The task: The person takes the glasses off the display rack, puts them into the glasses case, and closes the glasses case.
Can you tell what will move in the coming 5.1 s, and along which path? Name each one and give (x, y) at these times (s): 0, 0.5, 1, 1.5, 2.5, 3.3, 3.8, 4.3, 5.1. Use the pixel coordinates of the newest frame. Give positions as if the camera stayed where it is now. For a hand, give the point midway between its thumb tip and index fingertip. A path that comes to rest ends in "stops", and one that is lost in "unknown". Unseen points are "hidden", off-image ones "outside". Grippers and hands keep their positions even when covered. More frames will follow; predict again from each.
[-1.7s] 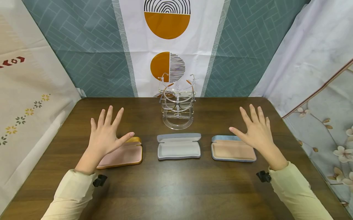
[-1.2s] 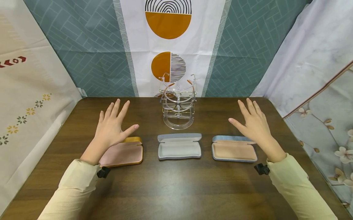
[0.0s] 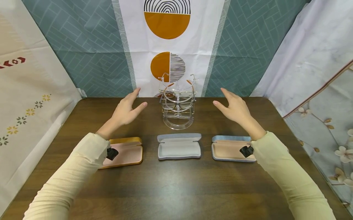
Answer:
gold wire-frame glasses: (178, 98) (178, 98) (178, 98) (178, 98) (178, 96) (178, 95) (178, 96) (177, 99) (178, 109)
left hand: (141, 95) (142, 90) (144, 87) (150, 86) (158, 86) (158, 87) (157, 88) (155, 92) (154, 101)
right hand: (216, 95) (209, 92) (204, 90) (199, 89) (194, 88) (196, 88) (196, 88) (196, 91) (199, 100)

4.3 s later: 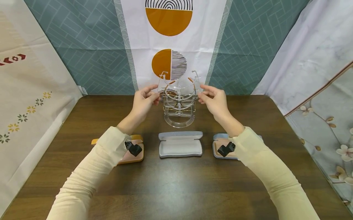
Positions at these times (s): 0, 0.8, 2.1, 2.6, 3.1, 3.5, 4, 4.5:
gold wire-frame glasses: (179, 97) (180, 107) (181, 125) (181, 132) (181, 136) stops
left hand: (157, 89) (156, 98) (157, 119) (158, 126) (159, 131) (159, 133) stops
right hand: (198, 89) (201, 98) (203, 117) (202, 125) (201, 128) stops

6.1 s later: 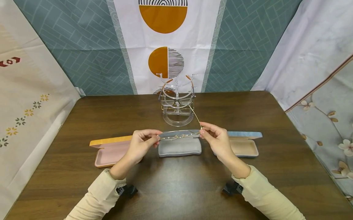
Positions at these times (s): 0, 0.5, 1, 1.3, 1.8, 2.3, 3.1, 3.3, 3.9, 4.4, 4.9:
right hand: (199, 128) (198, 129) (197, 130) (196, 130) (196, 131) (195, 132) (195, 134) (194, 135) (194, 139) (194, 139) (192, 144)

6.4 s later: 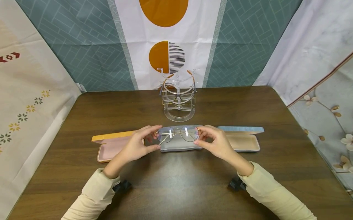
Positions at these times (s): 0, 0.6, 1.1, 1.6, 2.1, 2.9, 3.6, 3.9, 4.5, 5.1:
gold wire-frame glasses: (178, 134) (172, 136) (165, 138) (159, 141) (153, 143) (140, 145) (131, 146) (127, 146) (122, 146) (120, 147)
left hand: (159, 138) (154, 140) (146, 142) (140, 146) (134, 147) (122, 150) (114, 151) (111, 150) (105, 151) (105, 152)
right hand: (194, 137) (189, 139) (181, 140) (174, 142) (168, 144) (155, 146) (147, 146) (144, 145) (137, 146) (135, 147)

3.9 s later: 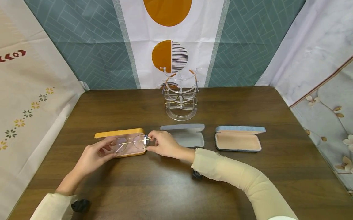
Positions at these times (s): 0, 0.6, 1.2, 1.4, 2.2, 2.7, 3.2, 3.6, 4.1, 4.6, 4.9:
gold wire-frame glasses: (130, 143) (124, 143) (123, 144) (123, 145) (124, 146) stops
left hand: (114, 147) (108, 149) (107, 149) (107, 149) (107, 150) (101, 148) (90, 137) (94, 132) (100, 133) (101, 135) (102, 138)
right hand: (145, 143) (139, 144) (137, 145) (137, 145) (138, 145) (139, 147) (140, 135) (139, 131) (136, 132) stops

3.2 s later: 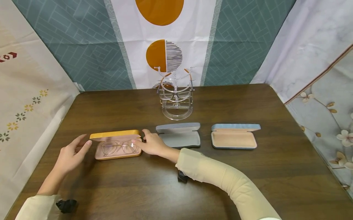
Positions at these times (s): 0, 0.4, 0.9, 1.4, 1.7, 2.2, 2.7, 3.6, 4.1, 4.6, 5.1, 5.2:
left hand: (85, 138) (89, 133) (95, 134) (97, 137) (97, 139) (98, 141) (98, 144) (97, 145) (98, 148) (99, 149) (98, 148) (97, 146)
right hand: (136, 135) (135, 132) (132, 132) (131, 133) (132, 135) (131, 137) (132, 139) (132, 142) (133, 143) (134, 143) (135, 140) (135, 139)

